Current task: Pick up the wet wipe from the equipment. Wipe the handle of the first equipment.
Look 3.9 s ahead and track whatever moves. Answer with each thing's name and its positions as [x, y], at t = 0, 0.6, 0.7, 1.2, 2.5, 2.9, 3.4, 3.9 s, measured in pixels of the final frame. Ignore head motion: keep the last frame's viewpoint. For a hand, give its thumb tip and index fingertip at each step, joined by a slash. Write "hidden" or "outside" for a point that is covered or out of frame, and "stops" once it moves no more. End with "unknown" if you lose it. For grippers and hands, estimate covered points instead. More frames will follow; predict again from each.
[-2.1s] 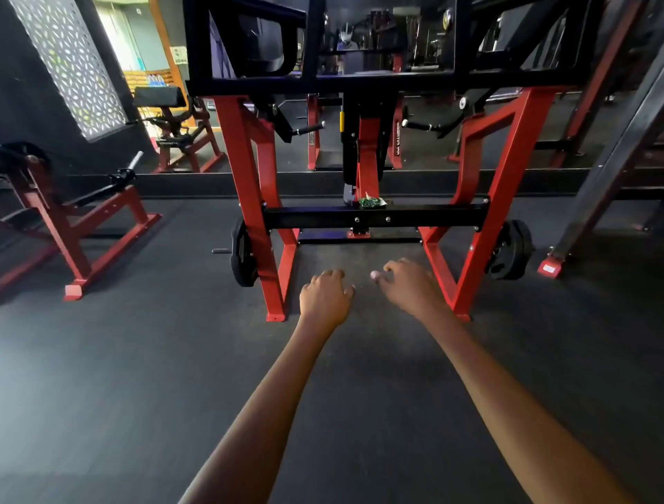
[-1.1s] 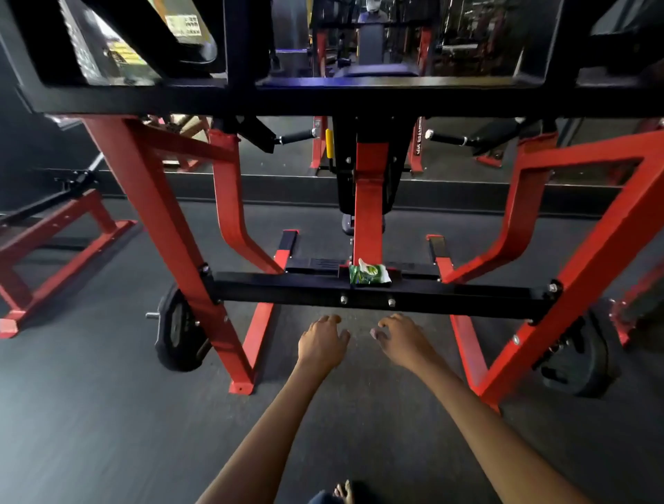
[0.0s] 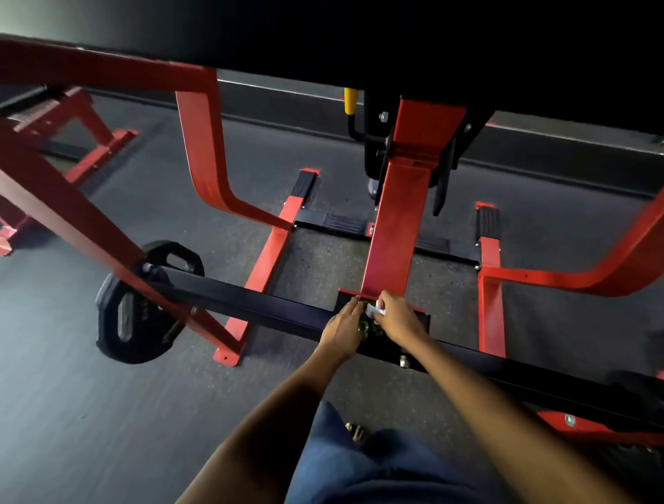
white wet wipe: [375, 311] [375, 311] [376, 310] [373, 310] [203, 315] outside outside outside
left hand: [360, 332]/[361, 299] [362, 329]/[364, 301] [363, 330]/[365, 302] [362, 329]/[364, 303] [143, 349]/[141, 337] outside outside outside
right hand: [377, 310]/[380, 310] [385, 304]/[384, 306] [378, 311]/[376, 306] [379, 310]/[376, 306] [198, 312]/[215, 301] outside outside outside

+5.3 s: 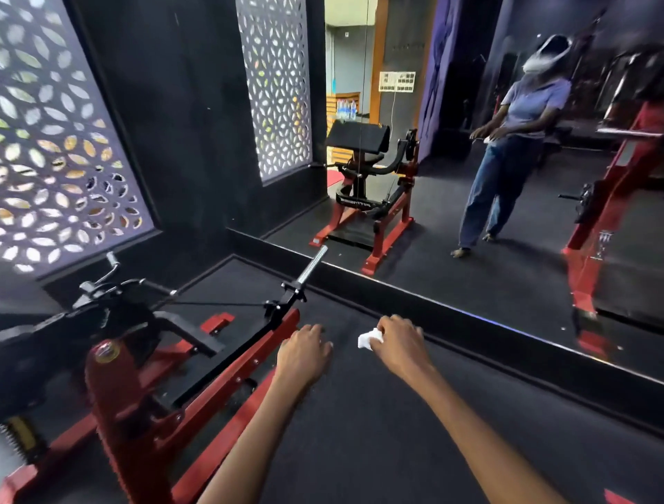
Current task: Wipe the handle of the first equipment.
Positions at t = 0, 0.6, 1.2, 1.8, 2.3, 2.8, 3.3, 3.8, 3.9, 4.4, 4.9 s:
white wet wipe: [368, 339] [361, 234] [325, 199] [277, 194] [246, 204] [238, 213] [214, 236] [192, 212] [187, 208] [147, 205] [136, 206]
left hand: [327, 340]/[322, 332] [340, 232]/[336, 230] [315, 203]/[309, 203] [269, 195]/[262, 198] [244, 207]/[238, 212] [239, 220]/[230, 226] [223, 239]/[220, 246] [195, 215]/[188, 219] [189, 210]/[180, 211] [138, 210]/[142, 208] [120, 205]/[123, 207]
right hand: [375, 335]/[379, 328] [364, 229]/[366, 229] [326, 196]/[327, 196] [277, 191]/[277, 192] [244, 201]/[242, 202] [238, 210]/[235, 211] [213, 233]/[208, 236] [191, 209]/[186, 213] [185, 205]/[182, 207] [144, 204]/[145, 203] [126, 198]/[127, 202]

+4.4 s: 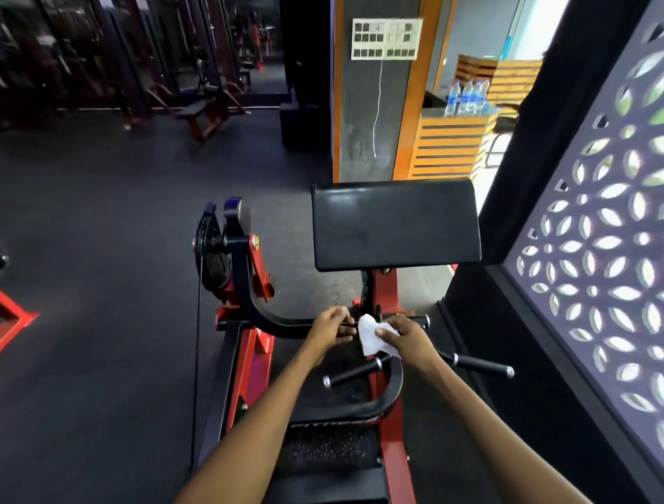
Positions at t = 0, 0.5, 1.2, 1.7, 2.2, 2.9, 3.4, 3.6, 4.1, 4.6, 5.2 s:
white wet wipe: [373, 337] [386, 323] [379, 290] [369, 297] [378, 292] [371, 293] [377, 298] [379, 293] [373, 307] [371, 316] [371, 344]
left hand: [347, 310]/[354, 318] [380, 295]/[383, 303] [372, 289]/[372, 293] [348, 275]/[362, 286] [352, 296]/[358, 278] [345, 280]/[342, 276] [358, 288]/[348, 277] [362, 261]/[352, 251] [357, 295]/[351, 289] [360, 325]/[357, 314] [357, 352]/[358, 346]
right hand: [377, 331]/[380, 334] [391, 303]/[389, 308] [401, 250]/[375, 271] [384, 279]/[378, 284] [393, 269]/[386, 273] [389, 280]/[392, 282] [394, 274]/[396, 280] [374, 273]/[382, 275] [376, 292]/[373, 293] [374, 322]/[370, 313] [385, 339]/[370, 330]

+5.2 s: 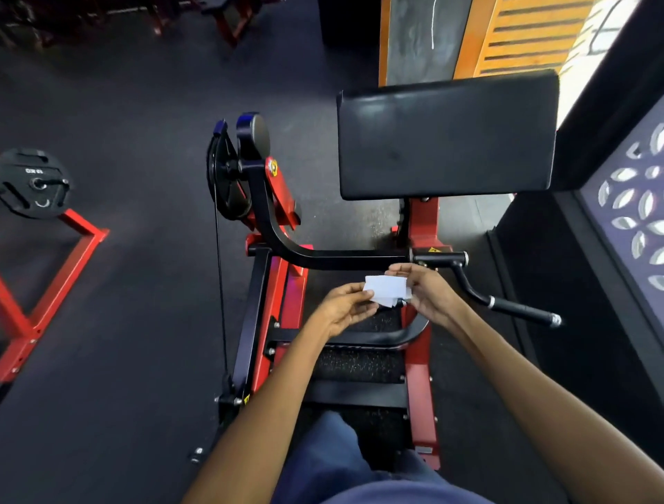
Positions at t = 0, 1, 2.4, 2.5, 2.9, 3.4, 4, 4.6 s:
white wet wipe: [387, 290] [391, 291] [380, 316] [363, 321] [380, 308] [364, 308] [357, 316] [346, 320]
left hand: [371, 298]/[372, 292] [361, 261]/[363, 245] [368, 268]/[372, 251] stops
right hand: [405, 286]/[388, 275] [398, 303]/[394, 283] [371, 317]/[371, 308] [354, 325]/[353, 315] [380, 328]/[378, 300] [372, 309]/[368, 307] [367, 328]/[359, 301] [351, 320]/[345, 313]

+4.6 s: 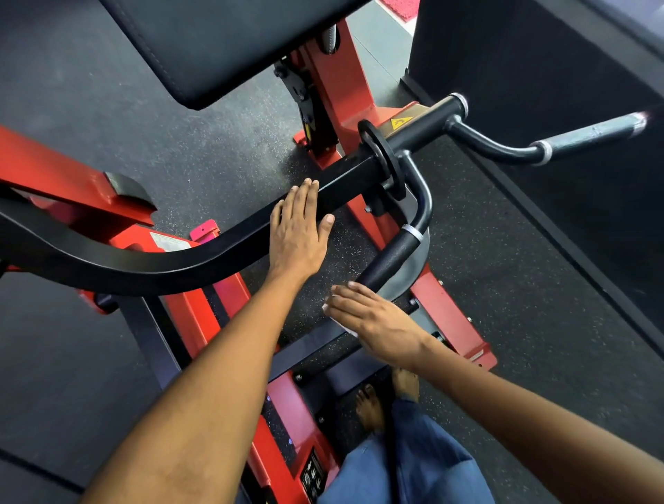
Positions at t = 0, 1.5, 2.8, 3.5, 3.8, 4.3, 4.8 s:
white wet wipe: [342, 323] [426, 235] [401, 275] [359, 294] [392, 302] [608, 184] [632, 122]
left hand: [326, 214]/[309, 182] [326, 212]/[308, 180] [328, 214]/[308, 179] [326, 215]/[306, 180] [330, 210]/[309, 180] [453, 126]/[429, 109] [467, 116]/[444, 90]
right hand: [353, 320]/[332, 310] [433, 265]/[413, 230] [388, 277]/[382, 266] [382, 309]/[352, 281] [418, 304]/[383, 282] [611, 182]/[600, 168] [648, 137]/[643, 99]

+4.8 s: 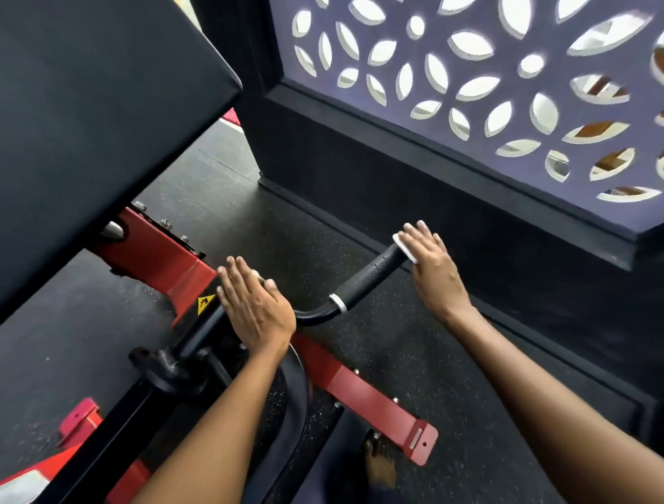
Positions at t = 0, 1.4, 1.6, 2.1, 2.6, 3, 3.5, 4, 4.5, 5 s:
white wet wipe: [405, 247] [360, 311] [402, 294] [354, 277] [343, 336] [353, 303] [395, 256] [390, 244] [365, 299] [389, 262]
right hand: [421, 258]/[404, 227] [354, 317]/[348, 298] [402, 304]/[393, 282] [383, 278]/[358, 254] [361, 340]/[332, 321] [355, 310]/[340, 288] [406, 270]/[388, 246] [397, 241]/[393, 251] [371, 294]/[350, 288] [374, 291]/[376, 264]

